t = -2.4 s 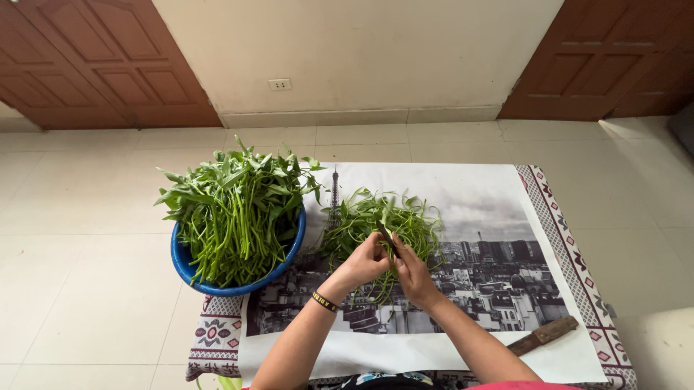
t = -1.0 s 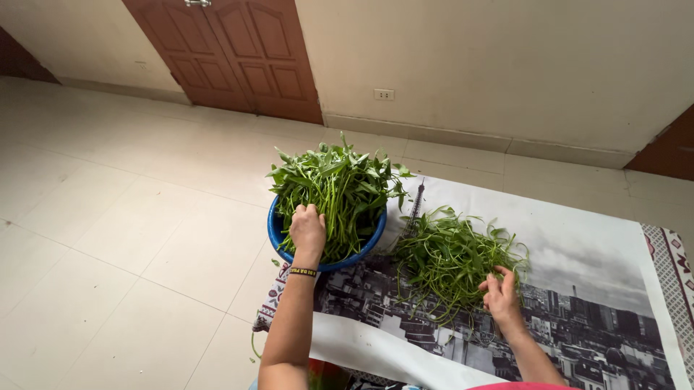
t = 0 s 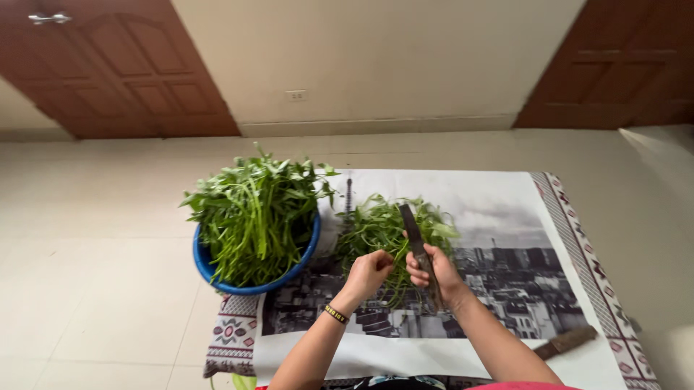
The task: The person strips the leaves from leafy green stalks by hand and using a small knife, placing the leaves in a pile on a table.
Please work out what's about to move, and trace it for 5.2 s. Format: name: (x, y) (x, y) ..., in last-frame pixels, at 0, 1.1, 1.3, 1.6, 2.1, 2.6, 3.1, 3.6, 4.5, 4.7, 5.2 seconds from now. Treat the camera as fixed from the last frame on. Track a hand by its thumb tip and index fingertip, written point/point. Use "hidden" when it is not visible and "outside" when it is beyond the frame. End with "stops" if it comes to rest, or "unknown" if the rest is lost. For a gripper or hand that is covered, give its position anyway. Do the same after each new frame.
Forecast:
small dark-bladed knife: (420, 253) (389, 273) (388, 273) (390, 266) (387, 262) (404, 265) (411, 250) (418, 248) (397, 264) (398, 260) (404, 259)
leafy green stalk: (385, 244) (389, 244) (388, 245) (388, 250) (389, 253) (396, 254) (402, 257) (392, 239) (388, 248) (389, 249) (388, 239)
left hand: (392, 267)/(389, 261) (380, 245)/(384, 247) (380, 245)/(383, 248) (381, 254)/(387, 256) (389, 274)/(391, 263) (394, 290)/(398, 258) (396, 301)/(403, 266) (391, 267)/(394, 253) (389, 274)/(388, 251) (386, 277)/(388, 251) (387, 262)/(390, 235)
right hand: (424, 245)/(406, 233) (404, 289)/(393, 259) (403, 289)/(392, 259) (402, 281)/(394, 253) (396, 274)/(390, 248) (400, 262)/(396, 240) (405, 248)/(402, 235) (419, 241)/(413, 252) (396, 265)/(390, 247) (397, 257)/(388, 256) (404, 248)/(395, 245)

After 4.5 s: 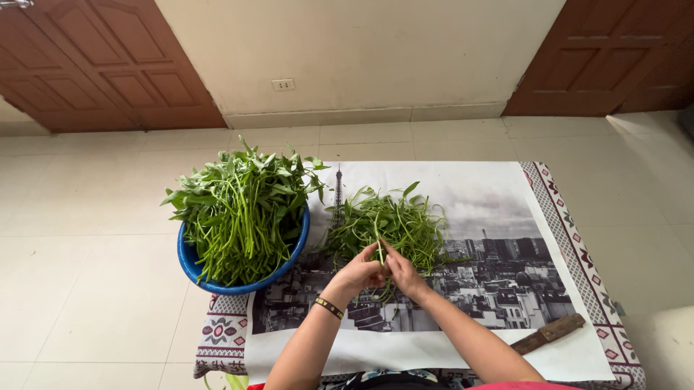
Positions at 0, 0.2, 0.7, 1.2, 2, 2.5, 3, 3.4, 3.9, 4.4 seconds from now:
small dark-bladed knife: (389, 256) (390, 252) (396, 250) (380, 254) (389, 239) (409, 221) (416, 239) (398, 247) (395, 241) (409, 237)
leafy green stalk: (380, 241) (381, 242) (380, 232) (375, 229) (385, 229) (392, 225) (393, 234) (385, 229) (395, 244) (400, 260)
left hand: (382, 267)/(380, 244) (379, 270)/(379, 244) (379, 255)/(382, 228) (375, 244)/(377, 245) (387, 250)/(386, 237) (391, 255)/(389, 210) (391, 243)/(390, 240) (389, 236)/(392, 235) (398, 255)/(395, 237) (394, 264)/(403, 235)
right hand: (388, 257)/(382, 239) (389, 249)/(380, 248) (395, 240)/(387, 237) (386, 265)/(380, 239) (398, 253)/(392, 225) (408, 222)/(406, 208) (407, 248)/(409, 219) (401, 260)/(398, 233) (406, 253)/(396, 227) (411, 235)/(405, 222)

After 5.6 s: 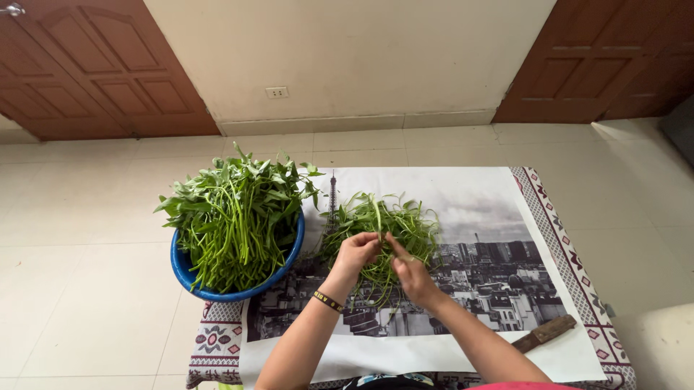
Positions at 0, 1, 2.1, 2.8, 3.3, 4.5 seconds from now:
small dark-bladed knife: (390, 250) (389, 243) (394, 246) (394, 233) (398, 238) (407, 247)
leafy green stalk: (380, 224) (383, 230) (378, 222) (389, 234) (391, 237) hidden
left hand: (377, 241)/(381, 239) (388, 252)/(388, 237) (377, 232)/(379, 229) (391, 265)/(389, 225) (392, 266)/(392, 230) (233, 237)/(232, 235)
right hand: (395, 261)/(387, 235) (397, 258)/(394, 237) (396, 253)/(387, 229) (400, 244)/(393, 219) (401, 250)/(395, 221) (403, 243)/(402, 231)

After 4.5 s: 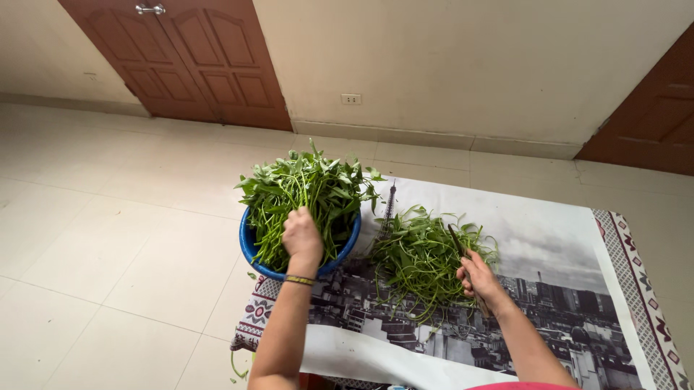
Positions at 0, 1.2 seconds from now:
leafy green stalk: (305, 195) (433, 254)
left hand: (304, 217)/(303, 215) (430, 276)/(430, 270)
right hand: (463, 260)/(463, 249) (467, 264)/(446, 253)

